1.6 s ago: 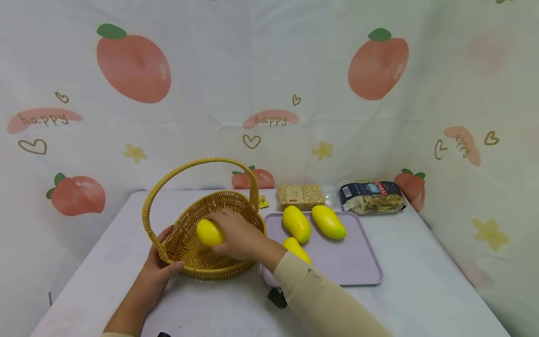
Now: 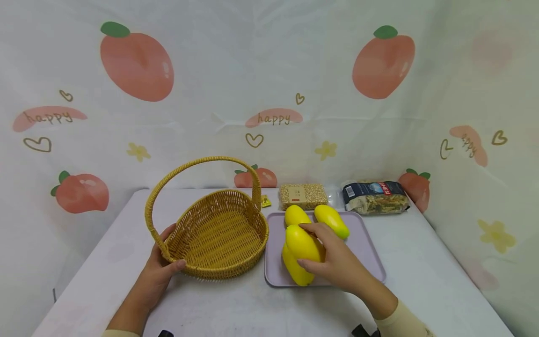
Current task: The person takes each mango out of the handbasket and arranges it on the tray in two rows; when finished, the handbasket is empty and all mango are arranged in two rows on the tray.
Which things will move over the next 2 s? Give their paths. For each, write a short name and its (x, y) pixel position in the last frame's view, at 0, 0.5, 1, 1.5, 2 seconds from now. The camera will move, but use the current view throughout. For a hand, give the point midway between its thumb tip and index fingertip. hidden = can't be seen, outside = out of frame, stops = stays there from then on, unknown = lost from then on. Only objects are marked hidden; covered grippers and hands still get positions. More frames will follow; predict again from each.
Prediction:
yellow mango: (303, 245) (328, 246) (335, 258) (336, 259) (332, 256)
right hand: (295, 244) (322, 245) (329, 255) stops

